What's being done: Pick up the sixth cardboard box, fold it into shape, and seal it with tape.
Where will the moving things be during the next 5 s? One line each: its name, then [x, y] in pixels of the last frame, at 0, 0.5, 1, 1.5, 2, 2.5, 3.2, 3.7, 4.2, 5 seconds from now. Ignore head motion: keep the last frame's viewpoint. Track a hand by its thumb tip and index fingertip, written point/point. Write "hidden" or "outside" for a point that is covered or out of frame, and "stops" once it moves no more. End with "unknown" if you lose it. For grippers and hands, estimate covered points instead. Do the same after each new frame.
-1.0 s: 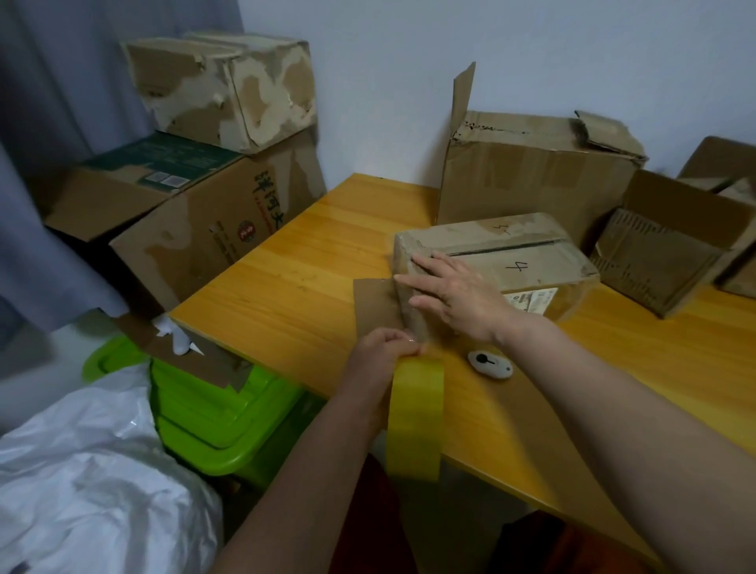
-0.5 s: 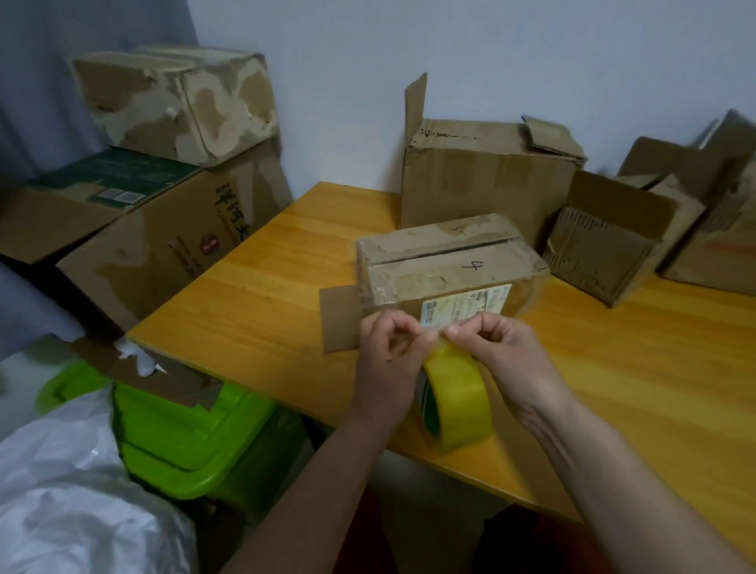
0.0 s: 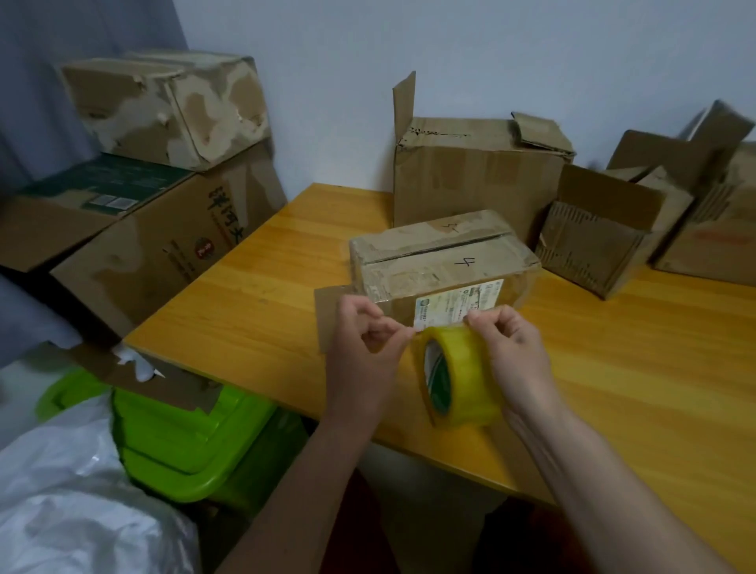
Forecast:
small cardboard box with white label, marked 3 and 4: [439, 272] [439, 272] [439, 272] [436, 278] [361, 310] [359, 307] [363, 301] [362, 300] [359, 295] [362, 289]
yellowish packing tape roll: [458, 376] [465, 376] [473, 369] [534, 358] [567, 365] stops
left hand: [415, 327]/[386, 314] [458, 335]/[452, 315] [432, 310]/[440, 298] [392, 261]/[395, 256] [333, 303]/[335, 293] [320, 306]/[336, 286] [346, 377]/[336, 306] [307, 347]/[330, 310] [309, 303]/[326, 323] [339, 315]/[339, 290]
right hand: [467, 311]/[471, 329] [467, 314]/[470, 332] [460, 370]/[462, 366] [514, 375]/[525, 320] [401, 230]/[401, 245] [384, 296]/[368, 290] [344, 344]/[353, 281] [321, 362]/[343, 276] [303, 360]/[328, 275] [395, 318]/[416, 264]

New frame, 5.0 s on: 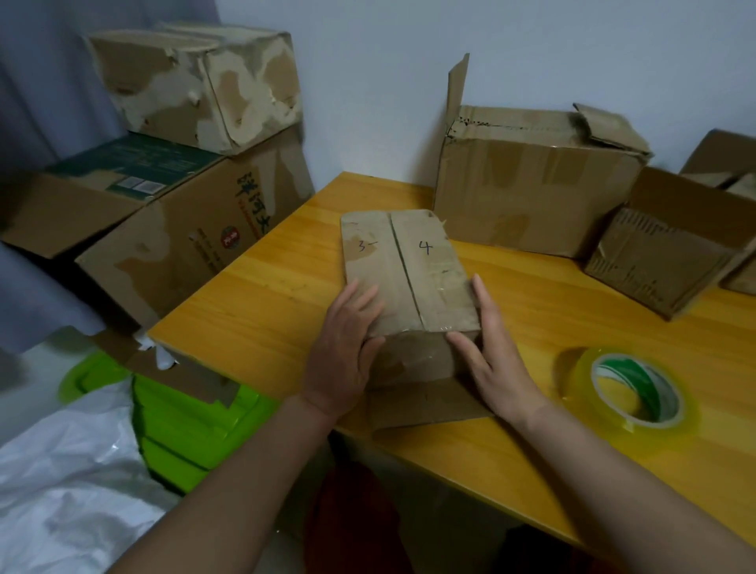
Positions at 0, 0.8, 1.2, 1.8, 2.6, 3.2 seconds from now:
small cardboard box with white label, marked 3 and 4: [408, 298] [365, 298] [357, 276] [310, 309] [333, 282] [334, 208]
left hand: [383, 327]/[382, 297] [330, 315]/[327, 275] [324, 314]/[333, 344] [235, 276]/[168, 241] [260, 280]/[248, 264] [326, 215]/[302, 218]
right hand: [445, 333]/[470, 274] [411, 313]/[395, 330] [417, 296]/[373, 254] [360, 334]/[341, 325] [379, 329]/[427, 246] [379, 204]/[409, 176]

